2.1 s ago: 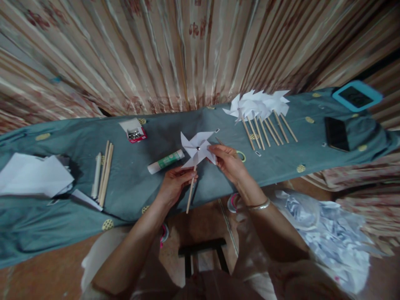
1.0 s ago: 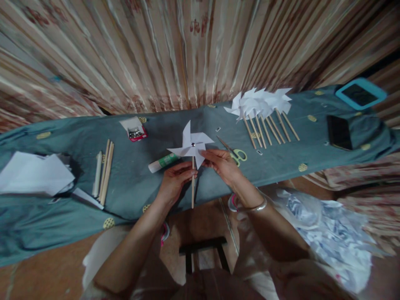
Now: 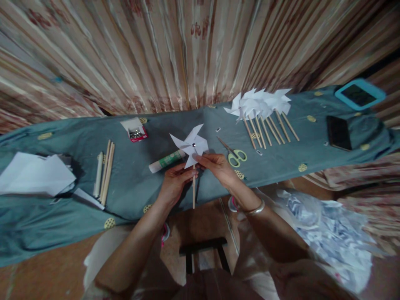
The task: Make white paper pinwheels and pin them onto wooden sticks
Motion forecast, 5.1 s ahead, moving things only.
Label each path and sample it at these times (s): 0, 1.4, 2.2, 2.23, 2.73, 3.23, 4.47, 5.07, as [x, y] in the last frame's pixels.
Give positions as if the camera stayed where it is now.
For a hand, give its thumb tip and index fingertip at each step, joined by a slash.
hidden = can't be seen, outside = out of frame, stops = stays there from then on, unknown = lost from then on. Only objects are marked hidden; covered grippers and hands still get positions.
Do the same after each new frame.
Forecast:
white paper pinwheel on a wooden stick: [194, 152] [235, 112] [237, 115] stops
left hand: [199, 172]/[195, 166] [183, 166]/[179, 158] [181, 168]/[177, 159] [180, 169]/[176, 159] [171, 176]/[169, 167] [157, 184]/[160, 182] [2, 256]/[29, 257] [72, 187]/[68, 183]
right hand: [194, 158]/[195, 167] [238, 134]/[241, 137] [243, 136]/[247, 138] [243, 137]/[247, 138] [246, 136]/[253, 136] [194, 165]/[195, 164] [190, 169]/[187, 165] [190, 170]/[186, 165]

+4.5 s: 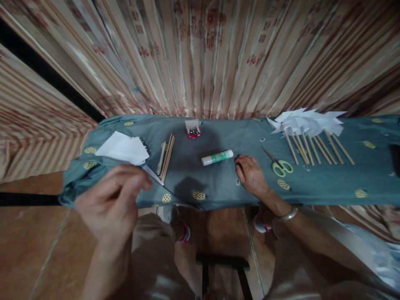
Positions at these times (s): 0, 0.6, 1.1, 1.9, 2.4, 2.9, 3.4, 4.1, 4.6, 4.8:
square sheet of white paper: hidden hidden [131, 148] [209, 157] [250, 169] [251, 175] [245, 170] [249, 176] [246, 176] [244, 175]
left hand: [139, 182]/[144, 191] [145, 160]/[143, 156] [145, 158]/[144, 159] [201, 158]/[197, 157] [239, 157]/[230, 158] [249, 178]/[239, 163] [246, 175]/[231, 161] [247, 186]/[245, 185] [244, 181]/[246, 170] [251, 201]/[260, 186]
right hand: [237, 166]/[233, 163] [237, 167]/[232, 163] [237, 167]/[233, 163] [239, 164]/[233, 162] [263, 157]/[253, 160] [254, 161]/[251, 160] [258, 183]/[248, 175] [256, 185]/[251, 184] [255, 175]/[254, 178] [254, 175]/[254, 178]

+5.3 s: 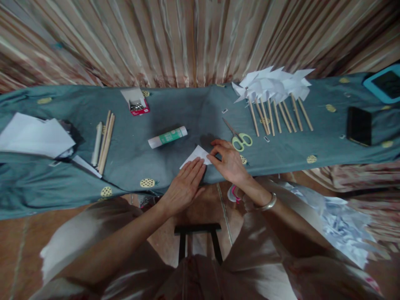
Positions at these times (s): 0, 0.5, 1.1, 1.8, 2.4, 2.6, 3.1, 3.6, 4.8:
square sheet of white paper: [198, 157] [197, 156] [198, 157] [198, 157] [199, 158] [198, 159] [198, 159] [199, 159] [189, 167]
left hand: [204, 187]/[208, 166] [202, 188]/[206, 169] [201, 187]/[208, 170] [198, 185]/[207, 169] [179, 188]/[188, 173] [176, 190]/[185, 174] [177, 190]/[186, 174] [177, 192]/[185, 175] [176, 168]/[172, 149]
right hand: [209, 155]/[210, 158] [208, 154]/[210, 157] [207, 154]/[210, 157] [206, 159]/[205, 154] [216, 158]/[208, 153] [217, 158]/[208, 153] [203, 163]/[204, 151] [220, 162]/[209, 157] [198, 160]/[192, 161]

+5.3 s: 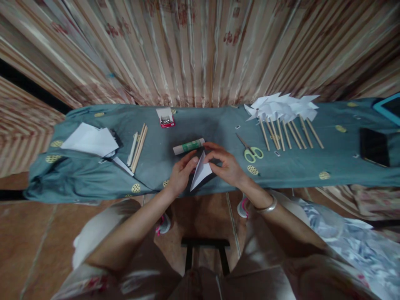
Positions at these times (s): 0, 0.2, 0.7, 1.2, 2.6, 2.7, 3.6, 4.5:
left hand: [199, 157]/[198, 151] [201, 160]/[199, 150] [200, 162]/[197, 150] [202, 165]/[190, 144] [199, 168]/[199, 159] [200, 170]/[203, 157] [206, 190]/[210, 171] [206, 190]/[211, 170]
right hand: [209, 164]/[203, 164] [210, 164]/[205, 164] [217, 165]/[210, 165] [212, 169]/[206, 171] [212, 165]/[212, 168] stops

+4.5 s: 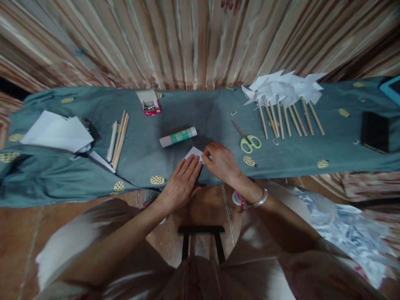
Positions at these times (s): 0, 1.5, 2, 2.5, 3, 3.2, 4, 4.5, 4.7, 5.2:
left hand: [199, 185]/[203, 163] [196, 185]/[200, 164] [184, 185]/[189, 166] [176, 189]/[179, 170] [175, 189]/[177, 171] [176, 187]/[177, 172] [182, 176]/[184, 163] [185, 173]/[185, 163] [181, 161]/[179, 151] [190, 154]/[185, 163]
right hand: [205, 154]/[204, 158] [209, 160]/[207, 157] [216, 160]/[211, 157] [219, 161]/[212, 157] [224, 158]/[212, 156] [214, 154]/[209, 154] [200, 164]/[199, 154] [203, 161]/[200, 159] [205, 161]/[199, 160] [215, 149]/[207, 142]

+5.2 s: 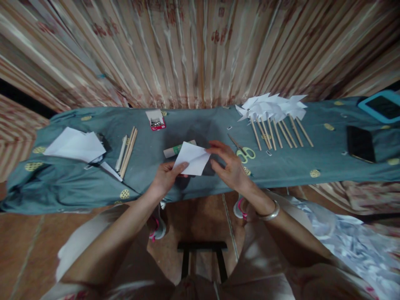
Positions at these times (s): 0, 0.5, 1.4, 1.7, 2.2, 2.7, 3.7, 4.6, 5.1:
square sheet of white paper: [192, 159] [192, 149] [188, 134] [184, 132] [179, 129] [180, 130] [181, 132] [185, 134] [184, 134]
scissors with light green handles: [241, 150] [239, 147] [213, 148] [210, 149] [201, 158] stops
left hand: [191, 163]/[187, 171] [189, 152]/[185, 160] [184, 138]/[182, 147] [181, 135]/[178, 141] [175, 133]/[173, 141] [176, 135]/[174, 143] [179, 135]/[176, 144] [183, 137]/[180, 144] [183, 138]/[180, 144]
right hand: [213, 159]/[206, 153] [240, 154]/[243, 152] [212, 151]/[213, 149] [211, 150]/[204, 150] [203, 168]/[196, 164] stops

